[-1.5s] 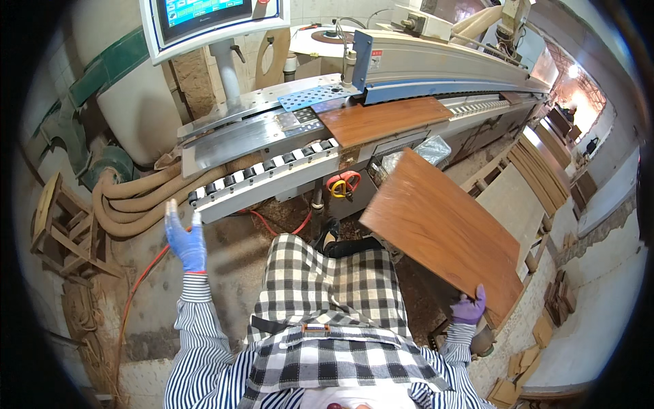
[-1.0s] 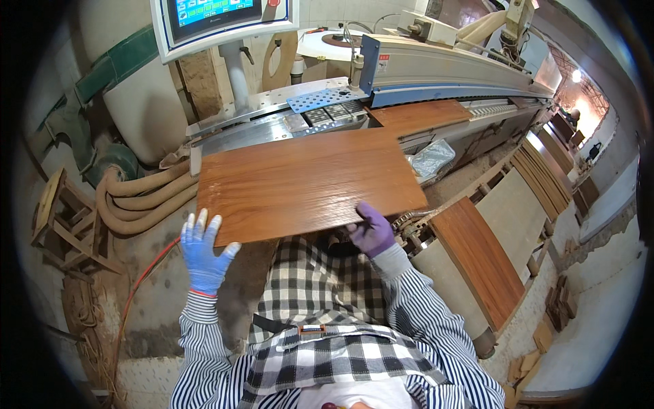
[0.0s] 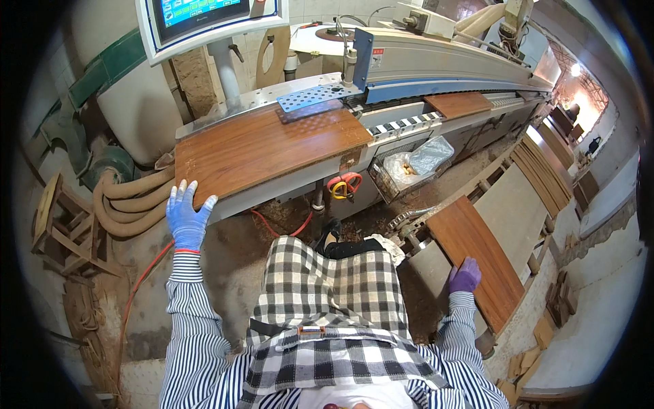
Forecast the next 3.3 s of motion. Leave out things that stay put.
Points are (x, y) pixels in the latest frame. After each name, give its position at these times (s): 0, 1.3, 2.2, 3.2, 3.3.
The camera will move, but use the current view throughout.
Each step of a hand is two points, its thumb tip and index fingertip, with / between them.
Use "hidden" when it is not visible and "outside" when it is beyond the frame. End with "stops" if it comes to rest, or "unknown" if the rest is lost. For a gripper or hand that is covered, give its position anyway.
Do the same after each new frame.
brown wood-grain panel: (271, 146) (271, 150) (291, 145) (488, 108) (488, 108)
brown wood-grain panel: (478, 258) (473, 261) (473, 262) (467, 254) (441, 224)
left hand: (213, 199)/(192, 184) (189, 212)/(179, 193) (214, 200)/(202, 180) (234, 195)/(218, 174) (252, 222)/(230, 192)
right hand: (454, 268)/(469, 257) (472, 294)/(462, 290) (472, 294)/(463, 290) (477, 301)/(471, 292) (467, 287)/(462, 275)

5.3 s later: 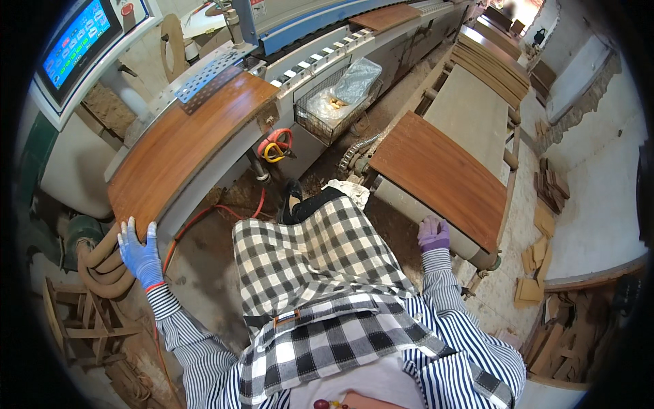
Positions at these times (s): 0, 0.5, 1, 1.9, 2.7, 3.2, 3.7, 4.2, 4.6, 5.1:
brown wood-grain panel: (184, 146) (131, 160) (103, 173) (138, 152) outside stops
brown wood-grain panel: (445, 179) (447, 172) (445, 175) (444, 174) (441, 184) (337, 146) (199, 170) (183, 151) stops
brown wood-grain panel: hidden hidden hidden hidden (446, 174) (446, 174) (446, 174) (446, 174) (443, 178) (438, 194)
left hand: (151, 226)/(130, 219) (156, 226)/(133, 220) (142, 244)/(128, 235) (153, 226)/(137, 216) (154, 197)/(151, 212) (211, 249)/(171, 229) (173, 263)/(148, 254) (153, 227)/(132, 222) (146, 227)/(128, 220) (146, 228)/(129, 221)
right hand: (444, 219)/(438, 222) (463, 204)/(447, 202) (459, 205)/(442, 205) (458, 205)/(442, 204) (462, 220)/(450, 216) (402, 193)/(386, 180) (239, 172)/(228, 178) (383, 162)/(386, 152) (427, 200)/(444, 187) (435, 230)/(424, 230)

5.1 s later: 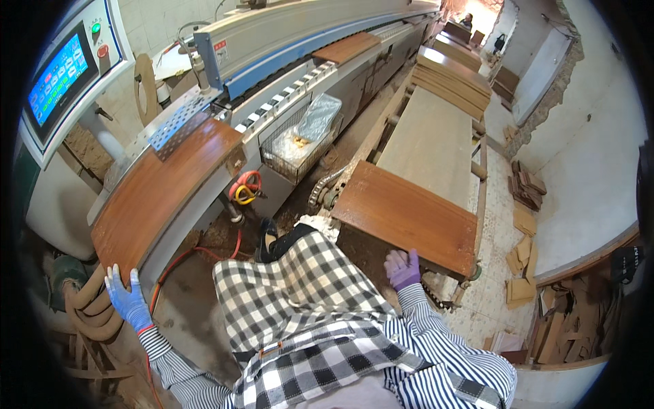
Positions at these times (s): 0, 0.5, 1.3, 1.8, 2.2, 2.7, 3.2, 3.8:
brown wood-grain panel: (158, 194) (159, 193) (155, 198) (176, 172) (207, 147) (337, 35) stops
brown wood-grain panel: (407, 217) (410, 211) (411, 210) (412, 208) (413, 207) (306, 178) (170, 228) (161, 197)
left hand: (130, 272)/(114, 265) (132, 274)/(115, 265) (128, 287)/(114, 275) (148, 254)/(130, 244) (172, 223)/(150, 210) (211, 286)/(172, 259) (160, 317)/(132, 306) (130, 280)/(111, 272)
right hand: (410, 250)/(399, 252) (428, 235)/(423, 234) (433, 234)/(424, 234) (438, 234)/(425, 230) (441, 235)/(430, 232) (368, 215)/(357, 210) (203, 218)/(198, 222) (355, 233)/(353, 235)

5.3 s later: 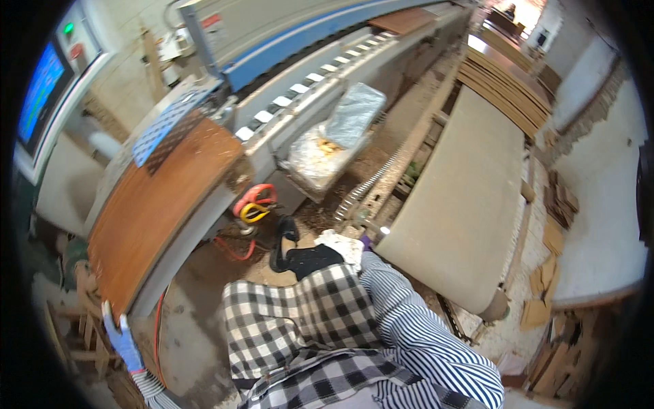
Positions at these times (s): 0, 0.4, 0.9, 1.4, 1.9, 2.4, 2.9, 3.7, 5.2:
brown wood-grain panel: (155, 210) (167, 205) (164, 213) (175, 192) (213, 156) (252, 119) (252, 119) (252, 119) hidden
left hand: (118, 313)/(105, 299) (122, 314)/(109, 300) (125, 318)/(112, 305) (129, 301)/(109, 287) (158, 260)/(133, 242) (150, 272)/(130, 259) (147, 269)/(130, 259) (141, 266)/(125, 257) (149, 265)/(132, 257)
right hand: (324, 250)/(320, 250) (341, 254)/(328, 241) (337, 254)/(328, 243) (353, 262)/(337, 243) (342, 256)/(325, 239) (332, 259)/(319, 247) (326, 255)/(322, 247) (331, 256)/(330, 252) (392, 265)/(392, 256)

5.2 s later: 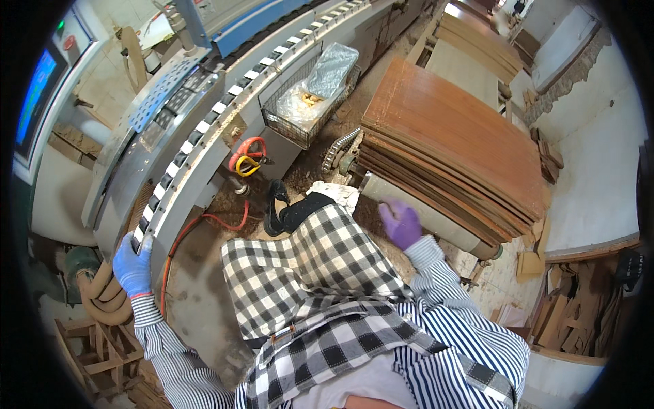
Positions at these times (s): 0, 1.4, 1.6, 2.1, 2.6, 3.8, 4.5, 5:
brown wood-grain panel: (458, 133) (346, 131) (216, 185) (120, 218) (131, 196) outside stops
brown wood-grain panel: hidden (470, 187) (470, 187) (470, 187) (470, 187) (470, 187) (315, 164) (134, 235)
left hand: (149, 237)/(131, 234) (195, 266)/(145, 242) (193, 290)/(149, 274) (138, 278)/(120, 279) (146, 245)/(123, 247) (158, 220)/(132, 211) (195, 261)/(147, 239) (160, 288)/(135, 283)
right hand: (382, 204)/(381, 197) (416, 187)/(406, 186) (301, 190)/(290, 198) (215, 168)/(204, 172) (364, 200)/(357, 190) (470, 204)/(454, 195) (410, 179)/(392, 171) (211, 180)/(202, 182)

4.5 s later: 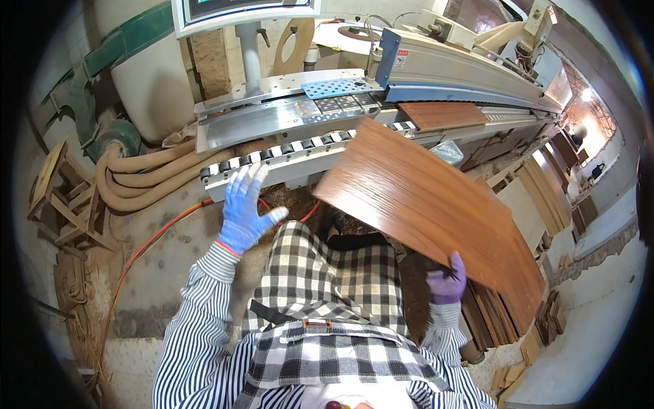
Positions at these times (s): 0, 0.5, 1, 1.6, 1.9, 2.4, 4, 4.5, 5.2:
brown wood-grain panel: (419, 202) (293, 149) (282, 130) (289, 131) (292, 131) (299, 131) (424, 122) stops
brown wood-grain panel: (525, 281) (525, 281) (525, 281) (525, 281) (525, 281) (525, 281) (525, 281) (466, 238) (289, 148)
left hand: (285, 210)/(262, 166) (225, 209)/(206, 187) (222, 180)/(202, 161) (196, 187)/(185, 169) (196, 186)/(186, 169) (201, 184)/(190, 166) (265, 162)/(252, 140) (268, 182)/(250, 147) (218, 205)/(199, 183)
right hand: (457, 254)/(447, 244) (334, 170)/(323, 168) (385, 249)/(381, 241) (382, 261)/(381, 254) (382, 260)/(382, 254) (381, 260)/(381, 253) (486, 299)/(471, 295) (484, 291)/(481, 283) (346, 167)/(330, 165)

